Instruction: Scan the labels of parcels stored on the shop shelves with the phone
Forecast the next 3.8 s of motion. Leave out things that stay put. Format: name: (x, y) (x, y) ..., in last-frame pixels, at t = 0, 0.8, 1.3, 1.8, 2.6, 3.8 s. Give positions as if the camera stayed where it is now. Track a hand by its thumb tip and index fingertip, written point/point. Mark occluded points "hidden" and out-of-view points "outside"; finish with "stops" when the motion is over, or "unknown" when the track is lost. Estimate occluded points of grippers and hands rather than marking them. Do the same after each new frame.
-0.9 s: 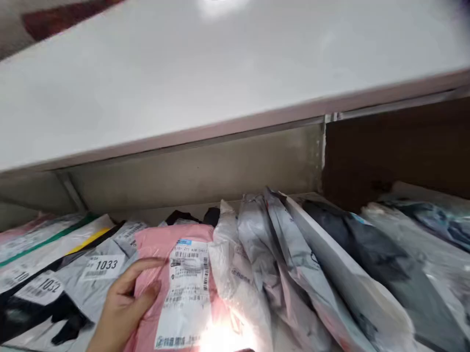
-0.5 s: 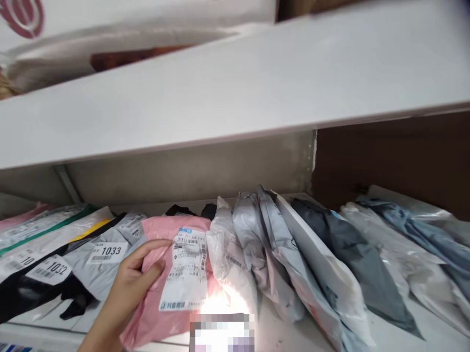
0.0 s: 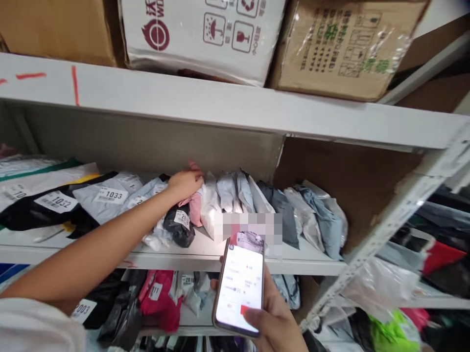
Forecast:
smartphone: (239, 282) hidden hidden (216, 202) (214, 236) (219, 247)
pink plastic mailer: (195, 200) (177, 179) stops
plump white plastic parcel: (211, 207) (206, 209) (202, 210) (196, 210) (197, 196) (197, 203)

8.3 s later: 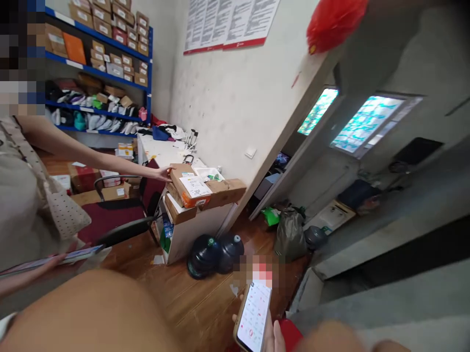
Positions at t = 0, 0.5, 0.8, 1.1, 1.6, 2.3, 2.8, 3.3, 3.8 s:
smartphone: hidden hidden hidden (223, 193) (220, 181) (219, 186) (217, 192) (213, 188) (209, 185)
brown and orange box: (187, 183) (187, 183) (189, 183) (191, 186) (192, 181) (194, 172) stops

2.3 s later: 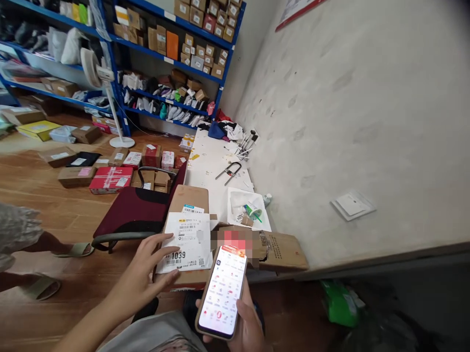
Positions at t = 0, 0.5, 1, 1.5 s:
smartphone: (222, 288) (210, 305) (199, 297) (186, 289)
left hand: (173, 267)/(180, 250) (168, 284)/(179, 275) (154, 278)/(164, 269) (147, 276)/(154, 263)
right hand: (234, 296)/(227, 267) (223, 283)/(212, 275) unknown

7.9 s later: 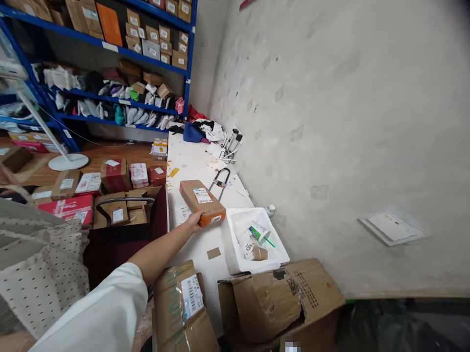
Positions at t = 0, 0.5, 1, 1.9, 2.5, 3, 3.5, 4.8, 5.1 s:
brown and orange box: (202, 202) (201, 229) stops
taped cardboard box with green print: (184, 308) (184, 323) (178, 310) (155, 341) (163, 324) (164, 322) (160, 325) hidden (204, 215)
white mailer labeled 2002: hidden outside outside outside outside outside outside outside (202, 350)
left hand: (206, 207)/(207, 210) (191, 287)/(169, 260) outside/(168, 335) outside (98, 345)/(133, 318) (106, 339)/(142, 307) (108, 330)/(139, 307) unknown

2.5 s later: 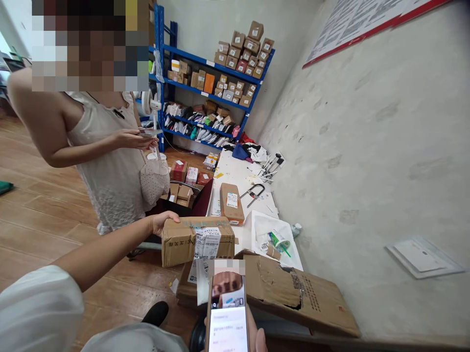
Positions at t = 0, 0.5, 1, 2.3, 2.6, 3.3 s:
smartphone: hidden (209, 306) (211, 303) hidden hidden (216, 284)
taped cardboard box with green print: (198, 242) (201, 238) (199, 236) hidden (236, 198) (236, 198)
white mailer labeled 2002: (203, 279) (203, 279) (203, 279) (203, 279) (217, 262) (206, 255)

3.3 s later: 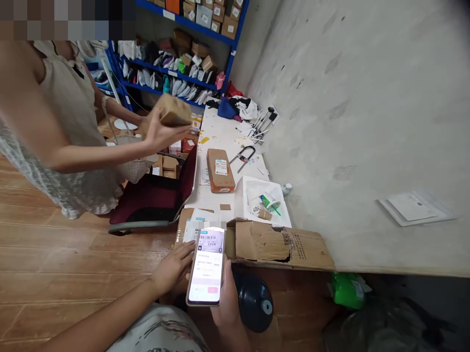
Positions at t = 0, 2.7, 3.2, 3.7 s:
smartphone: (207, 266) hidden hidden (211, 278)
white mailer labeled 2002: (195, 231) hidden hidden (227, 179)

